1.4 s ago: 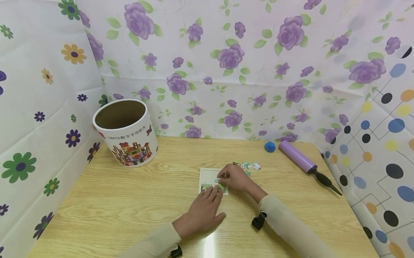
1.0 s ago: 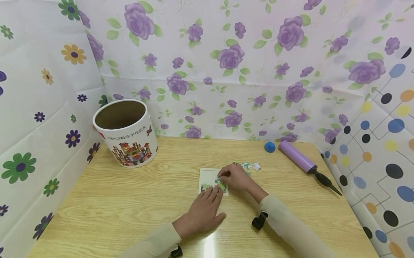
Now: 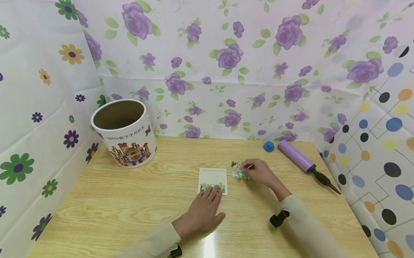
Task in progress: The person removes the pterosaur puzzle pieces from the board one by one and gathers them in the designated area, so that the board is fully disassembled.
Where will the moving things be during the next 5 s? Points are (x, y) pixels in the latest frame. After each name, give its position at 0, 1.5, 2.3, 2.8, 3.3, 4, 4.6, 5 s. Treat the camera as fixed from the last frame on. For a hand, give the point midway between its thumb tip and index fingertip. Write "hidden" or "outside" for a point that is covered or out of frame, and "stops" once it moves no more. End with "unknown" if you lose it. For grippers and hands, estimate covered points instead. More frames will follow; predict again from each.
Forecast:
teal and white puzzle piece: (245, 175) (255, 175) stops
right hand: (237, 169) (251, 170) (229, 170) (212, 173) (202, 179) (201, 182) (201, 181) (206, 174)

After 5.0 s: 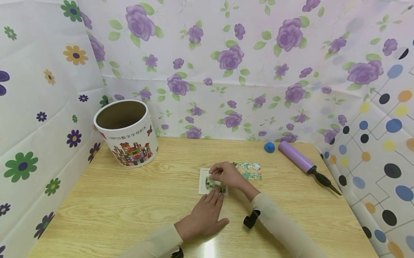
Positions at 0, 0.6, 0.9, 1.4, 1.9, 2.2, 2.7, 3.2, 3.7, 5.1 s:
green puzzle piece with dark corner: (210, 183) (229, 181) (235, 183) (237, 186) stops
light green puzzle edge piece: (213, 187) (213, 187) (213, 187) (213, 187) (213, 187) (213, 187) (213, 187) (213, 187) (212, 188) (239, 181)
right hand: (207, 174) (225, 173) (232, 176) (234, 180) (233, 180) (231, 179) (220, 177) (211, 182) (209, 185) (235, 176)

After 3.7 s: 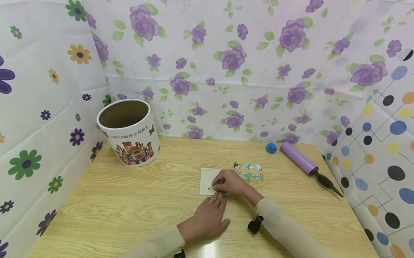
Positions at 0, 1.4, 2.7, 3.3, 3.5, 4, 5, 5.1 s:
light green puzzle edge piece: (213, 188) (240, 181) (249, 187) stops
yellow-green puzzle corner piece: (223, 188) (223, 188) (223, 188) (223, 188) (223, 188) (223, 188) (236, 181) (241, 180)
right hand: (210, 185) (237, 176) (245, 183) (239, 178) (230, 178) (220, 182) (234, 174) (238, 174)

